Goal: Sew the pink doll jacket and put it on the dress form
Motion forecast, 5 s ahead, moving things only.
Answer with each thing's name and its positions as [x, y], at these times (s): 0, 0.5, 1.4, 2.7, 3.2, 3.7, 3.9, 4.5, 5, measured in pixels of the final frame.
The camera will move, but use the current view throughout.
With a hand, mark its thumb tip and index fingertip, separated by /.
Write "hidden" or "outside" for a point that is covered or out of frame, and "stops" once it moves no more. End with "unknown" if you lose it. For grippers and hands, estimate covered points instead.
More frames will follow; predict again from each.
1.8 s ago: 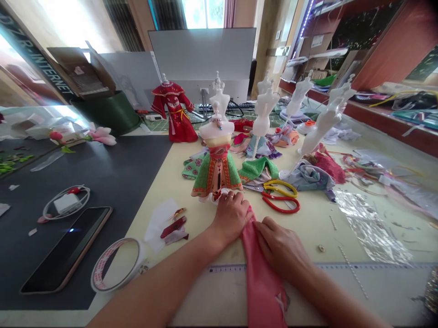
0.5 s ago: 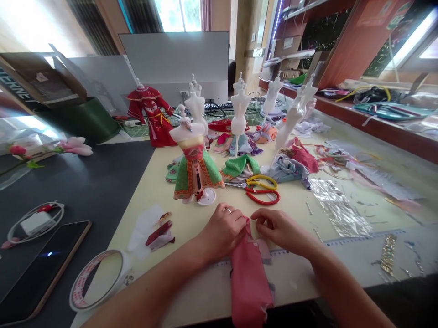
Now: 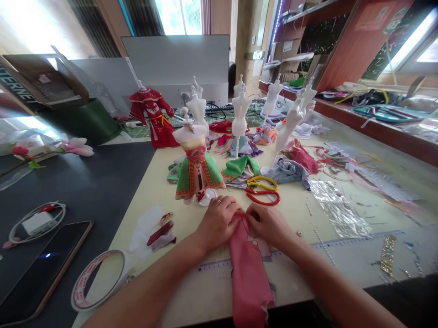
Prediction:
pink doll jacket: [246, 260] [245, 256] [242, 252] [242, 249] [243, 255] [242, 254] [242, 252] [241, 248] [241, 247]
left hand: [239, 215]/[242, 210] [237, 213]/[240, 204] [232, 206]/[234, 208] [229, 202]/[231, 196] [235, 218]/[240, 218] [234, 218]/[238, 220] [234, 218]/[237, 219] [233, 218]/[237, 218] [235, 216]/[240, 213]
right hand: [251, 217]/[251, 220] [244, 208]/[243, 213] [237, 207]/[239, 212] [249, 201]/[248, 206] [252, 212]/[247, 217] [251, 212]/[248, 218] [250, 212]/[247, 218] [249, 208]/[246, 212] [247, 213]/[247, 217]

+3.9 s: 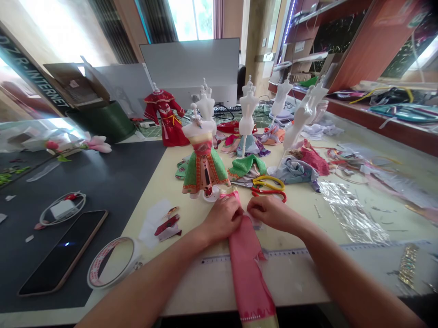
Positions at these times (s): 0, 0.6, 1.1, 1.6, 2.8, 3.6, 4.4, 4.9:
right hand: [255, 210]/[251, 216] [254, 206]/[251, 210] [251, 211]/[251, 215] [250, 210]/[250, 214] [249, 210]/[248, 215] [251, 210]/[249, 215] [257, 213]/[256, 218] [279, 279]/[270, 294]

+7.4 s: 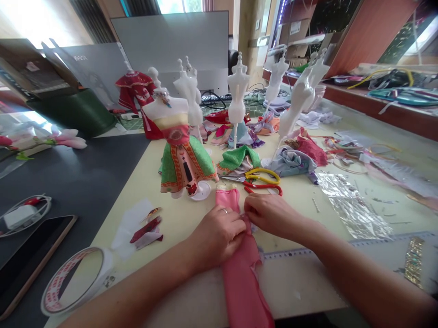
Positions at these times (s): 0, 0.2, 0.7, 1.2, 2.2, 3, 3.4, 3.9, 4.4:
left hand: [243, 230]/[246, 234] [243, 232]/[247, 234] [245, 231]/[244, 237] [241, 230]/[244, 238] [236, 216]/[239, 219] [237, 211]/[240, 214] stops
right hand: [254, 211]/[253, 216] [255, 206]/[257, 212] [266, 253]/[276, 255] [255, 205]/[248, 208] [254, 209]/[249, 214] [255, 208]/[251, 213] [265, 225]/[264, 232] [263, 235]/[261, 235] [254, 230]/[248, 232]

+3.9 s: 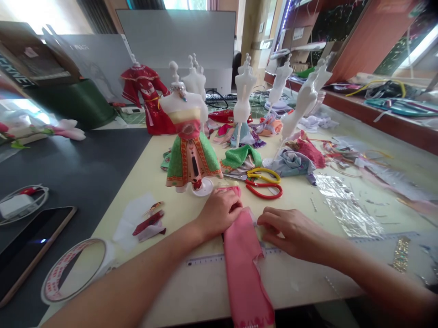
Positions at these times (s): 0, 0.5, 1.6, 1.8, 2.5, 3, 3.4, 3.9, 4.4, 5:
pink doll jacket: [242, 246] [242, 244] [245, 242] [246, 243] [246, 243] [248, 243] stops
left hand: [242, 207]/[240, 212] [243, 207]/[240, 211] [244, 204]/[248, 202] [246, 206]/[245, 208] [245, 206]/[245, 209] [245, 206]/[242, 211] [244, 207]/[244, 211] [243, 207]/[240, 212] [241, 210]/[240, 214] [242, 211]/[241, 216]
right hand: [264, 231]/[262, 230] [256, 226]/[250, 228] [257, 219]/[254, 224] [257, 220]/[253, 224] [258, 218]/[251, 221] stops

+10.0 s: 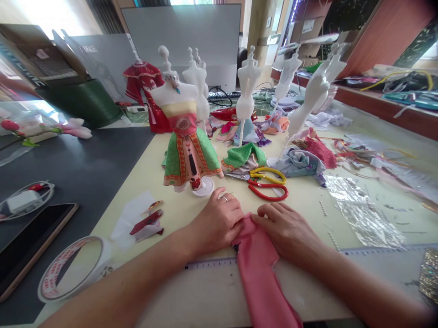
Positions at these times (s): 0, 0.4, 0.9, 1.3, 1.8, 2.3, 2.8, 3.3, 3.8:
pink doll jacket: [257, 251] [256, 250] [258, 259] [258, 258] [255, 255] [253, 260] [261, 278] [247, 267] [246, 263]
left hand: [243, 221]/[242, 223] [244, 222]/[245, 222] [245, 228]/[242, 225] [244, 227]/[240, 224] [235, 215]/[241, 215] [225, 231]/[225, 233] [231, 236]/[238, 238] [218, 235]/[222, 223] [234, 240]/[232, 243]
right hand: [261, 224]/[254, 222] [266, 218]/[257, 221] [257, 213]/[257, 216] [257, 212]/[255, 213] [257, 208]/[257, 210] [257, 252]/[253, 243] [279, 294]/[273, 299] [287, 241]/[281, 229] [266, 244]/[264, 250]

